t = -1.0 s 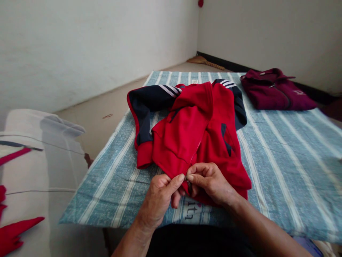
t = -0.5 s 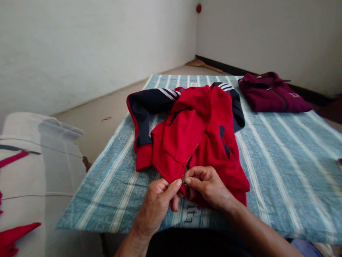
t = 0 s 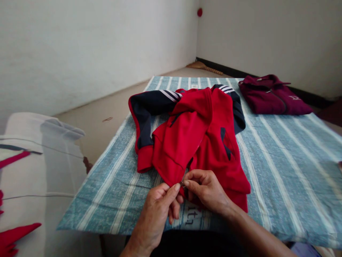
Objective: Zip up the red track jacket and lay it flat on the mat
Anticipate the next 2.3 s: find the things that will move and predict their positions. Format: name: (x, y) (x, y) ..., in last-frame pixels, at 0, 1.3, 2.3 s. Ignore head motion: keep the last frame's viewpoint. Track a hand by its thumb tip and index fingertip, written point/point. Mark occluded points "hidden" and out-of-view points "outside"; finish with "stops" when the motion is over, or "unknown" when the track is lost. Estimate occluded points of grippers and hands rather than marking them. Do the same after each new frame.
right hand: (182, 181)/(184, 189) (184, 193)/(186, 200) (186, 188)/(184, 191)

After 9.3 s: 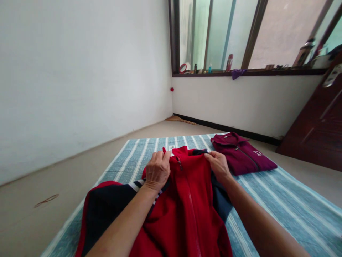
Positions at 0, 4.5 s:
left hand: (165, 161)/(169, 156) (157, 218)/(156, 217)

